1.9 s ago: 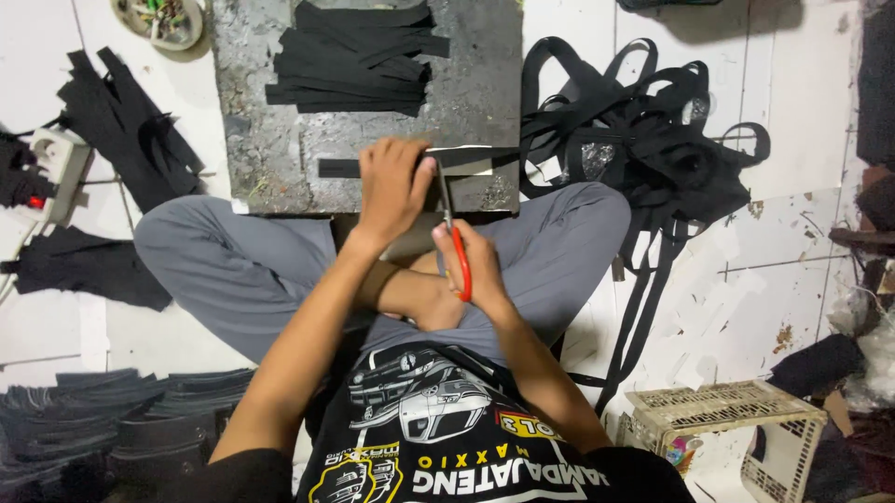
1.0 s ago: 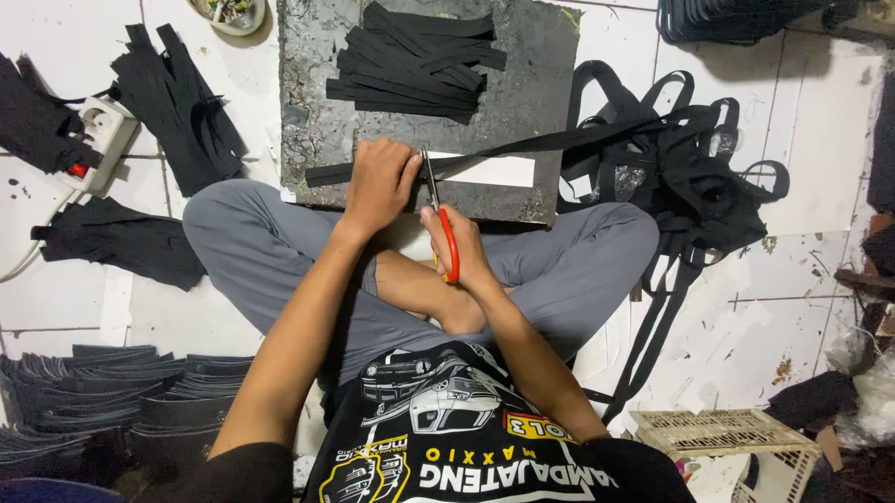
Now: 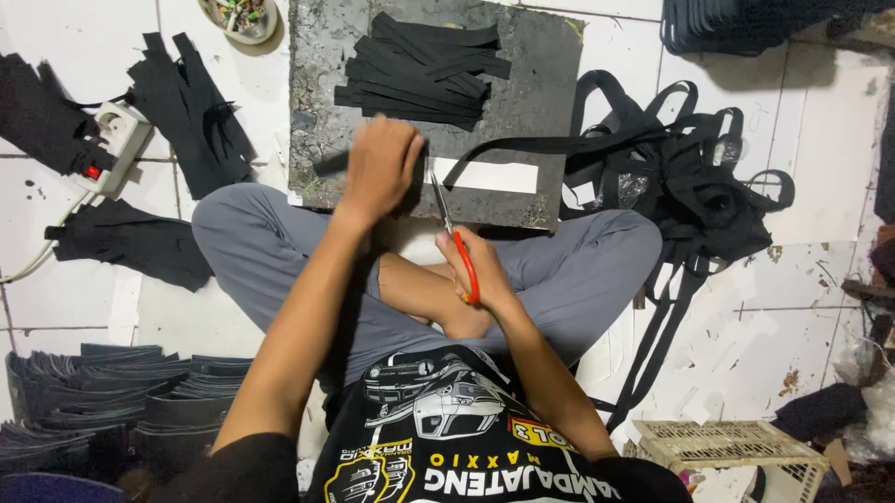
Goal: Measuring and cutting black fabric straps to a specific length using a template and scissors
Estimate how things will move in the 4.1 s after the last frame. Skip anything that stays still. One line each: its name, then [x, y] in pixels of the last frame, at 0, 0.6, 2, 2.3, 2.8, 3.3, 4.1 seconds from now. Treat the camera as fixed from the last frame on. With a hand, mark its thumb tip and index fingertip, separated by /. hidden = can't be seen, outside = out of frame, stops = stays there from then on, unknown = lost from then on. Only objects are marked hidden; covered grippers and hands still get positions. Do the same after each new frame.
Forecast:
scissors with red and yellow handles: [452, 238] [521, 236] [496, 232] [500, 224] [490, 237] [495, 239] [492, 233]
long black fabric strap: [510, 144] [531, 146] [501, 162] [503, 162] [499, 129] [518, 135] [513, 165]
short black strap piece: [364, 154] [411, 111] stops
left hand: [423, 137]/[415, 143] [481, 153]/[481, 147] [449, 188]/[455, 183] [448, 200]/[457, 194] [434, 169]/[435, 163] [477, 131]/[483, 113] [468, 178]/[471, 176]
right hand: [444, 238]/[443, 253] [526, 224]/[502, 232] [501, 218]/[479, 233] [503, 211]/[482, 223] [485, 231]/[471, 231] [494, 231]/[474, 236] [495, 225]/[471, 225]

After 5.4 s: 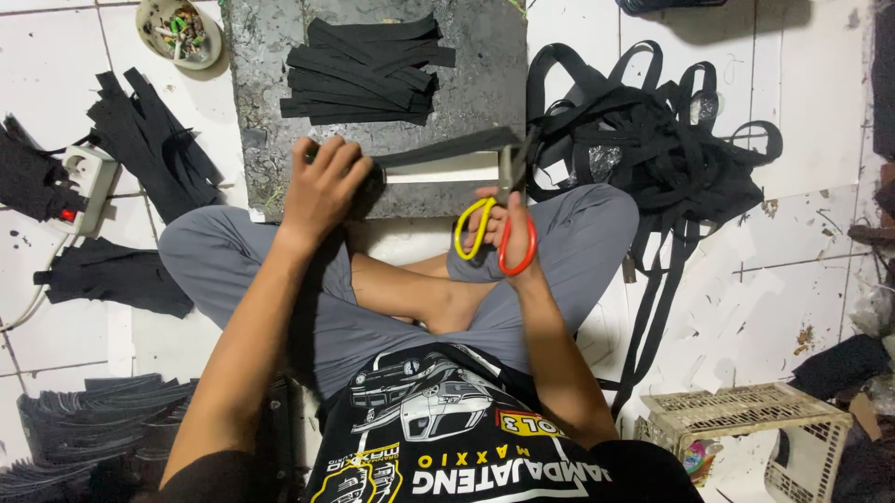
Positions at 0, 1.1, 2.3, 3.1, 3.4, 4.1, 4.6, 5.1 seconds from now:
scissors with red and yellow handles: [501, 210] [498, 203] [514, 221] [580, 206] [530, 226] [505, 229] stops
long black fabric strap: [447, 147] [477, 148] [467, 156] [479, 163] [479, 161] [475, 167] stops
left hand: [361, 157]/[368, 161] [474, 157]/[479, 152] [485, 205]/[482, 153] [472, 198]/[467, 149] [475, 201]/[475, 153] [477, 201]/[477, 152] [473, 208]/[469, 159] [471, 207]/[466, 160]
right hand: [526, 189]/[478, 193] [500, 189]/[480, 202] [514, 206]/[495, 221] [590, 185]/[564, 196] [539, 209]/[507, 223] [491, 218]/[490, 236] stops

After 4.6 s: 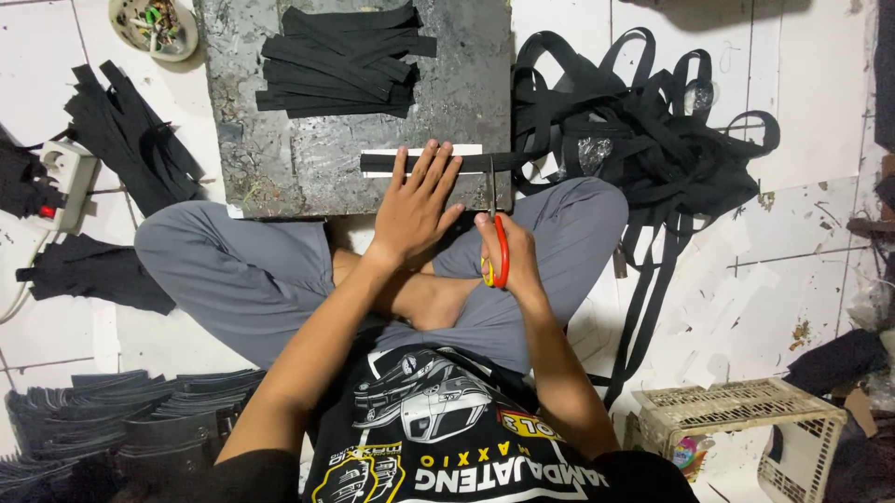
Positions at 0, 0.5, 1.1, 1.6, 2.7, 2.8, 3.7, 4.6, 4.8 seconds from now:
scissors with red and yellow handles: [495, 225] [500, 222] [494, 222] [493, 223] [414, 216] stops
long black fabric strap: [461, 162] [465, 161] [463, 159] [463, 159] [435, 151] [435, 152] [434, 158] [439, 157] [448, 140]
left hand: [465, 205]/[461, 155] [464, 205]/[458, 155] [461, 204]/[453, 155] [461, 204]/[452, 154] [387, 156]/[385, 168] stops
right hand: [482, 217]/[480, 238] [487, 212]/[486, 240] [481, 218]/[480, 236] [479, 218]/[479, 225] [403, 214]/[402, 228] [406, 213]/[404, 228] [401, 211]/[403, 232] [405, 209]/[407, 235] [409, 208]/[409, 228]

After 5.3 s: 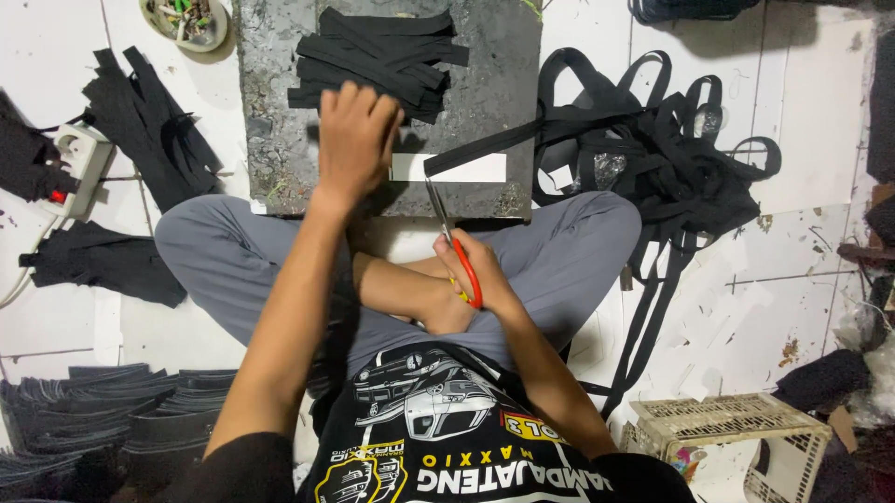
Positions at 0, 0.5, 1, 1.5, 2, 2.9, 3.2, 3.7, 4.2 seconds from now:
scissors with red and yellow handles: [450, 243] [532, 225] [509, 231] [473, 235] [545, 217] [509, 238] [504, 232] [501, 232] [510, 238]
long black fabric strap: [480, 148] [508, 137] [485, 164] [475, 169] [477, 170] [488, 168] stops
short black strap piece: [357, 116] [377, 111] stops
left hand: [399, 105]/[389, 114] [488, 178]/[492, 145] [458, 196]/[449, 156] [457, 211]/[449, 168] [455, 213]/[449, 169] [481, 214]/[481, 162] [478, 210]/[475, 160] stops
right hand: [438, 243]/[439, 258] [529, 203]/[513, 217] [498, 228]/[497, 239] [461, 229]/[460, 242] [553, 212]/[526, 209] [499, 237]/[496, 253] [494, 229]/[491, 246] [491, 231]/[487, 244] [500, 237]/[496, 254]

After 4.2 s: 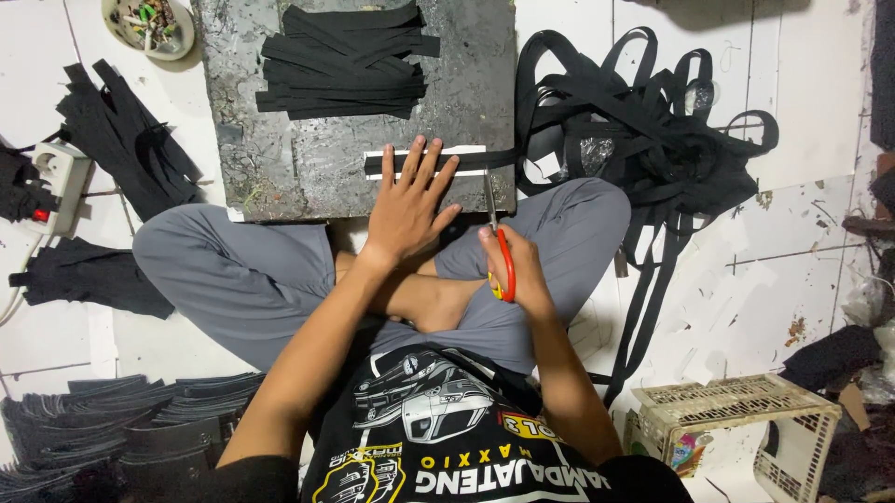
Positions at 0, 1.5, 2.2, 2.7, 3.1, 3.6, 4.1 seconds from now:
scissors with red and yellow handles: [496, 235] [411, 229] [416, 223] [417, 223] [417, 223] [428, 233] [495, 227]
long black fabric strap: [464, 161] [441, 157] [438, 162] [441, 169] [447, 160] [460, 152] [460, 152]
short black strap piece: hidden hidden hidden hidden [341, 182] [318, 151] [349, 102]
left hand: [460, 205]/[457, 157] [388, 164]/[387, 170] [383, 168]/[381, 179] [388, 172]/[385, 179] [388, 171]/[385, 179] [374, 136]/[362, 146] [405, 107]/[401, 74]
right hand: [486, 234]/[483, 251] [402, 227]/[400, 240] [403, 217]/[400, 226] [406, 221]/[408, 233] [407, 215]/[413, 237] [415, 232]/[418, 245] [484, 218]/[478, 238]

